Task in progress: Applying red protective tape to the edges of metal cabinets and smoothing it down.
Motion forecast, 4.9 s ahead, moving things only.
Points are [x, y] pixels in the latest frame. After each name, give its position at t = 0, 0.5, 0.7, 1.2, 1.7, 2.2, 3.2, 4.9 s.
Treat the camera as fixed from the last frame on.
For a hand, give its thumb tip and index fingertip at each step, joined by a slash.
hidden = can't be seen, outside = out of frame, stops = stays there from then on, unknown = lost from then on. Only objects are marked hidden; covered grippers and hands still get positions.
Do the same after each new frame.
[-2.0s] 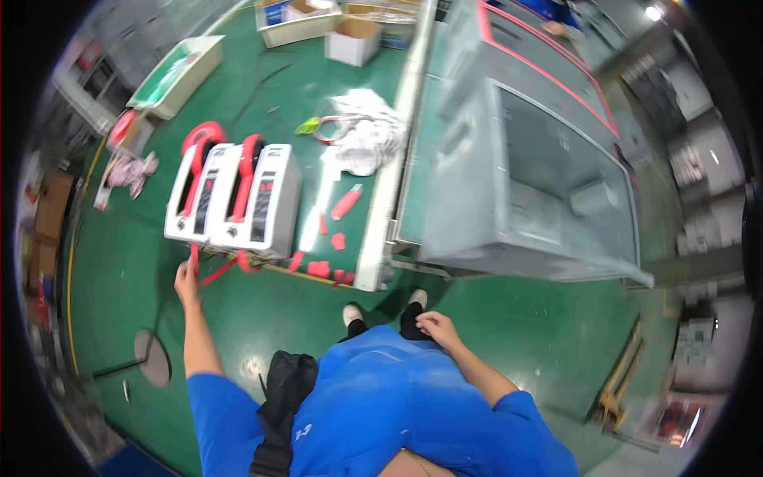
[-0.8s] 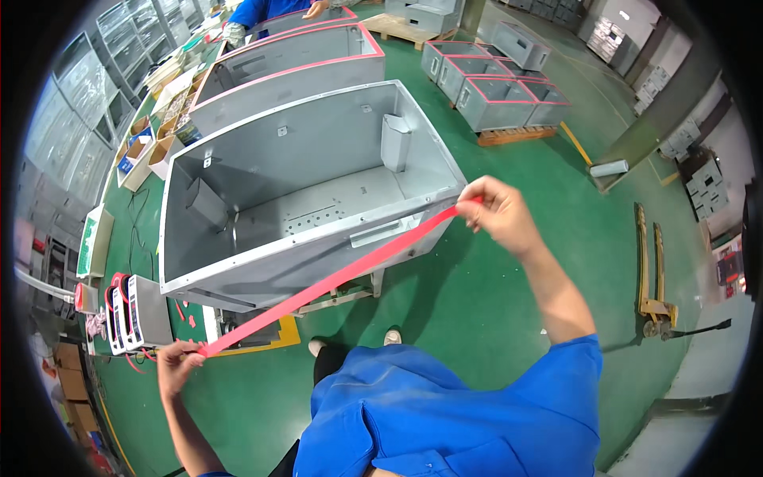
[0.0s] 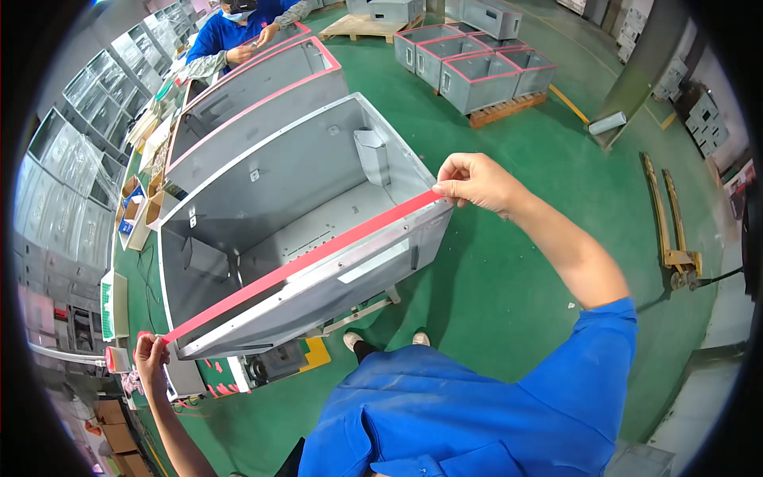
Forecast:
red tape strip: [298, 264] [305, 269] [307, 268] [312, 270] [314, 273] [313, 275] [315, 278] [309, 295]
left hand: [157, 339]/[156, 343] [163, 341]/[163, 345] [161, 342]/[161, 346] [163, 343]/[162, 347] [161, 346]/[160, 349] [163, 347]/[162, 351] [163, 347]/[163, 352] [175, 353]/[175, 358]
right hand: [435, 188]/[443, 187] [441, 194]/[446, 194] [440, 195]/[445, 198] [441, 199]/[444, 203] [443, 201]/[445, 203] [445, 202]/[448, 202] [445, 201]/[448, 200] [457, 188]/[458, 186]

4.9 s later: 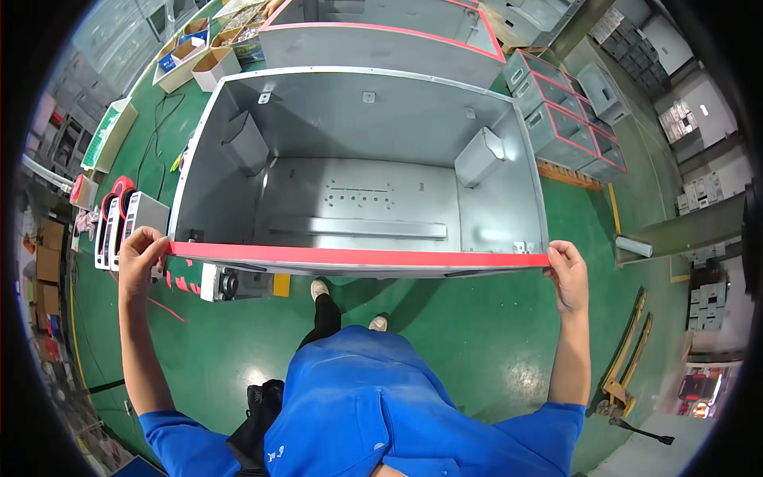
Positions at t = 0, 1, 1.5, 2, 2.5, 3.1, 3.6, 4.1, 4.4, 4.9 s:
red tape strip: [360, 256] [365, 257] [354, 256] [335, 253] [326, 251] [316, 249] stops
left hand: [163, 238]/[159, 243] [163, 240]/[158, 244] [167, 240]/[162, 243] [172, 240]/[166, 243] [174, 238]/[171, 240] [176, 238]/[174, 240] stops
right hand: [550, 250]/[549, 246] [553, 249]/[553, 245] [468, 276]/[475, 252] [422, 280]/[424, 250] [424, 277]/[426, 249] [357, 284]/[352, 246] [341, 278]/[332, 244] unknown

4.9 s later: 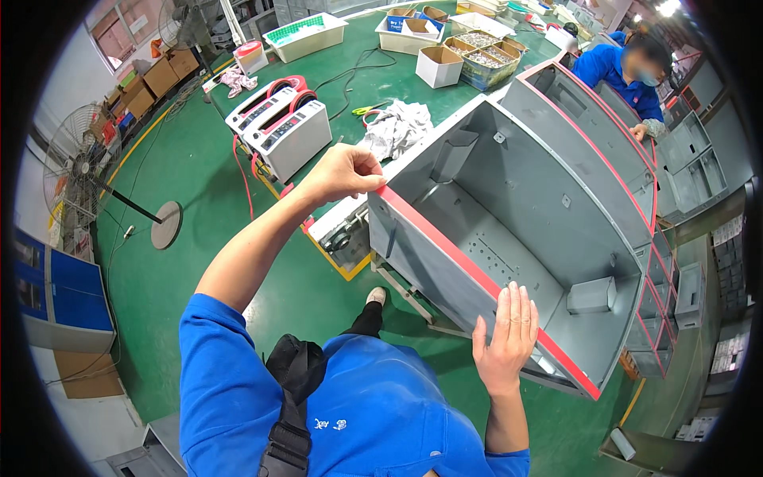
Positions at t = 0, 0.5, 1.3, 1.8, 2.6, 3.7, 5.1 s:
gray metal cabinet: [503, 241] [503, 241] [503, 241] [504, 257] [508, 268] [519, 275] [510, 282]
red tape strip: [482, 279] [483, 279] [491, 289] [506, 310] [515, 352] [594, 190] [594, 190]
left hand: [383, 181]/[376, 181] [380, 179]/[378, 165] [361, 181]/[381, 170] [387, 178]/[410, 185] [399, 284]/[437, 275] [421, 229]/[444, 207] [371, 292]/[400, 285]

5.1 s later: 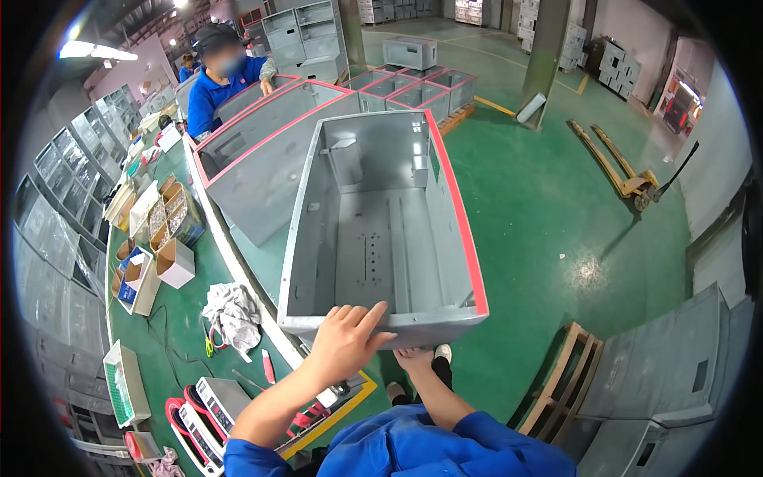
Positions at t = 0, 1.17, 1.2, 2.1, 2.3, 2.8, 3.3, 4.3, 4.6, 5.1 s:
gray metal cabinet: [379, 227] [396, 245] [388, 247] [345, 209] stops
red tape strip: hidden [236, 473] [236, 473] [236, 473] [236, 473] outside [332, 431] [400, 208] [393, 206] [390, 214]
left hand: [384, 326]/[377, 301] [414, 267]/[407, 262] [413, 267]/[406, 263] [302, 319]/[283, 312] [237, 466]/[234, 470] outside [335, 431]/[339, 432] [255, 329]/[258, 334] [239, 323]/[240, 324] [224, 329]/[226, 333]
right hand: [431, 337]/[412, 330] [541, 219]/[526, 222] [533, 214]/[519, 218] [442, 204]/[435, 211] [447, 208]/[441, 214] [415, 271]/[408, 275] [334, 429]/[328, 424] [476, 136]/[479, 137] [469, 138]/[470, 139] [466, 144]/[468, 145]

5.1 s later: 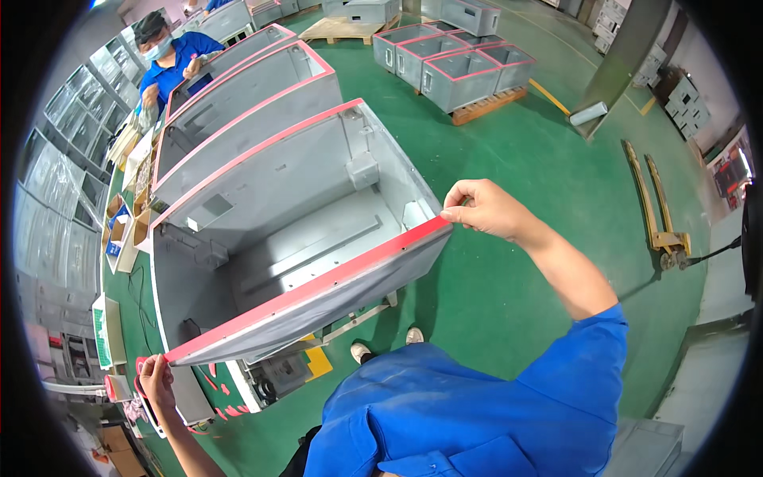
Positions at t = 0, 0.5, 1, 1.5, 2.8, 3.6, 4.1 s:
red tape strip: [310, 289] [309, 289] [311, 289] [311, 289] [310, 296] [307, 300] [302, 303]

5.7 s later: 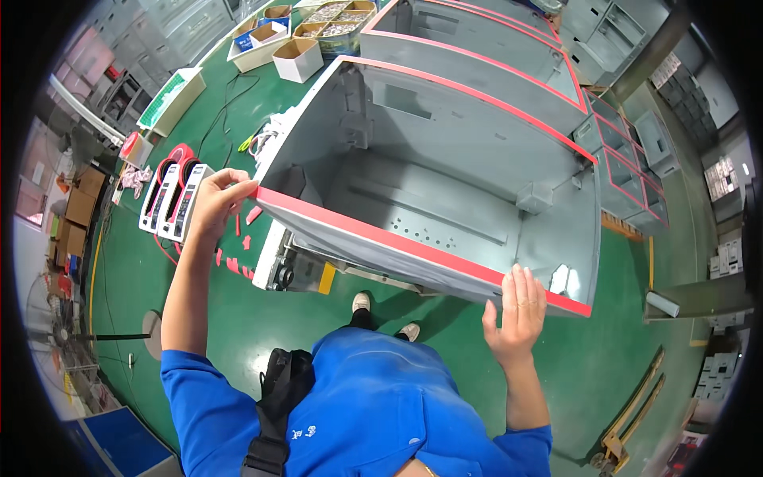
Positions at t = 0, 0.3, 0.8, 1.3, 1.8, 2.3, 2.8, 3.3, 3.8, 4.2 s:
red tape strip: [417, 249] [414, 248] [401, 243] [396, 240] [392, 239] [391, 237] [397, 242] [375, 235] [428, 247] [426, 251]
left hand: [252, 183]/[245, 183] [254, 184]/[247, 182] [258, 185]/[252, 185] [262, 186]/[255, 186] [263, 187]/[256, 189] [263, 187]/[256, 189] [255, 186]/[254, 178] [253, 199]/[260, 192] [258, 199]/[274, 185] [265, 174]/[294, 174]
right hand: [496, 300]/[509, 276] [495, 301]/[510, 276] [426, 279]/[431, 246] [427, 273]/[430, 241] [429, 272]/[432, 243] [430, 271]/[433, 244] [427, 270]/[428, 243] [281, 226]/[281, 197] [392, 261]/[414, 237] [586, 302]/[604, 298]

